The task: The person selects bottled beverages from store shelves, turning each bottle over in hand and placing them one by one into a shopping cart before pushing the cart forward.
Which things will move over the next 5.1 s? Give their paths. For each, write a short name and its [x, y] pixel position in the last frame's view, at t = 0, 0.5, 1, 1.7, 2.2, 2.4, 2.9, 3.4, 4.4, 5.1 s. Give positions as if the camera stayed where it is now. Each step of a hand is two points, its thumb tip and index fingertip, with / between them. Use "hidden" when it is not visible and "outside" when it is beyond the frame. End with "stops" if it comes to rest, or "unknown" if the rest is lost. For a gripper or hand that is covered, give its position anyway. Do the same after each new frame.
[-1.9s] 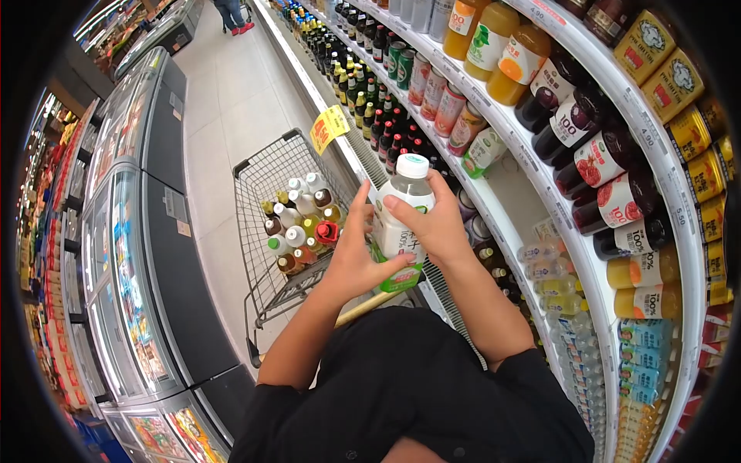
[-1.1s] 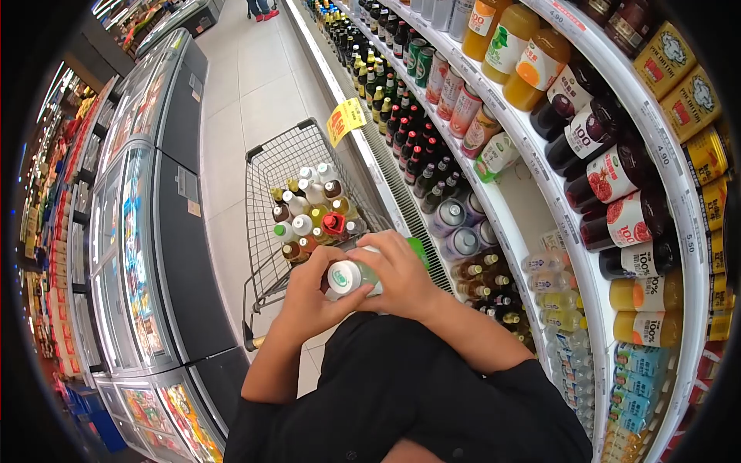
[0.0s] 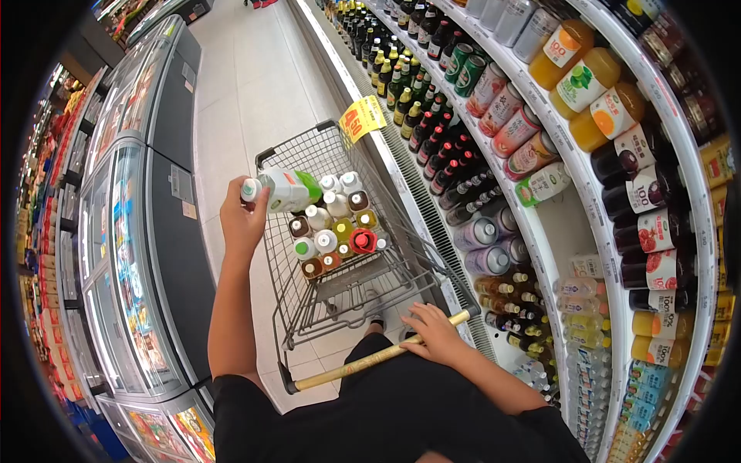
white and green coconut water bottle: [285, 190] [280, 178] [297, 185] stops
white and green coconut water bottle: [544, 184] [544, 184] [544, 184] [544, 184] [544, 184] [544, 184] [543, 187] [541, 201] [507, 256] [498, 272]
wire shopping cart with yellow handle: [342, 241] [339, 225] [343, 221] [343, 227] [347, 226] [341, 235] stops
left hand: [265, 189]/[253, 182] [272, 176]/[264, 169] [293, 183]/[285, 175] [291, 187]/[280, 172] [341, 241]/[335, 218] [373, 283]/[368, 259] [387, 307]/[378, 284] [382, 322]/[373, 299] [500, 273]/[491, 230] [497, 284]/[484, 245]
right hand: [403, 346]/[405, 318] [394, 346]/[402, 320] [392, 341]/[404, 317] [393, 338]/[403, 315] [407, 335]/[406, 318] [448, 301]/[453, 285] [539, 188]/[564, 186] [531, 208]/[551, 192] [538, 246]/[531, 207] [535, 237]/[509, 217]

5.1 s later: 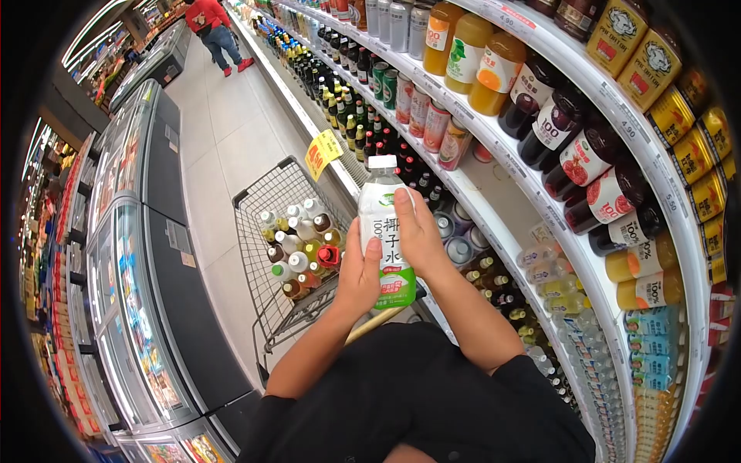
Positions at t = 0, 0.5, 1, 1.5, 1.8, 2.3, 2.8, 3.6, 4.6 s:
white and green coconut water bottle: [388, 235] [381, 245] [371, 240] [348, 252] [337, 253] [360, 237] [362, 236] [380, 238] [364, 245]
left hand: [372, 239]/[367, 214] [354, 257]/[390, 235] [367, 252]/[373, 224] [318, 243]/[355, 209] [307, 238]/[344, 202] [323, 230]/[362, 215] [325, 232]/[345, 209] [363, 257]/[345, 215] [375, 271]/[329, 223]
right hand: [399, 193]/[391, 188] [412, 191]/[371, 199] [398, 207]/[386, 187] [322, 275]/[369, 195] [313, 279]/[356, 202] [374, 224]/[382, 193] [378, 231]/[386, 202] [387, 226]/[388, 195] [389, 201]/[365, 200]

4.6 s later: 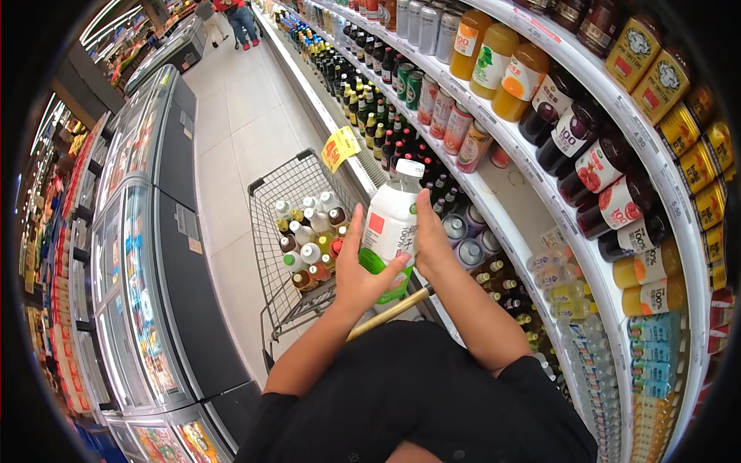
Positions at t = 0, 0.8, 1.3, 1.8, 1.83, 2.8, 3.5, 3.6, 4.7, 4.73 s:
white and green coconut water bottle: [391, 231] [401, 232] [408, 225] [368, 236] [364, 235] [284, 159] [293, 173] [296, 175] [287, 165] [287, 165]
wire shopping cart with yellow handle: [321, 242] [321, 242] [321, 242] [321, 242] [321, 242] [315, 229] [319, 218] stops
left hand: [402, 257]/[359, 208] [406, 262]/[377, 215] [411, 262]/[384, 213] [366, 277]/[356, 247] [365, 277]/[354, 249] [283, 176]/[277, 169] [289, 183]/[282, 177] [291, 186]/[285, 180] [290, 203]/[282, 187] [290, 208]/[283, 190]
right hand: [420, 190]/[394, 189] [418, 194]/[398, 200] [406, 201]/[402, 198] [353, 299]/[371, 233] [351, 299]/[369, 234] [381, 288]/[382, 273] [371, 290]/[378, 281] [369, 290]/[378, 281] stops

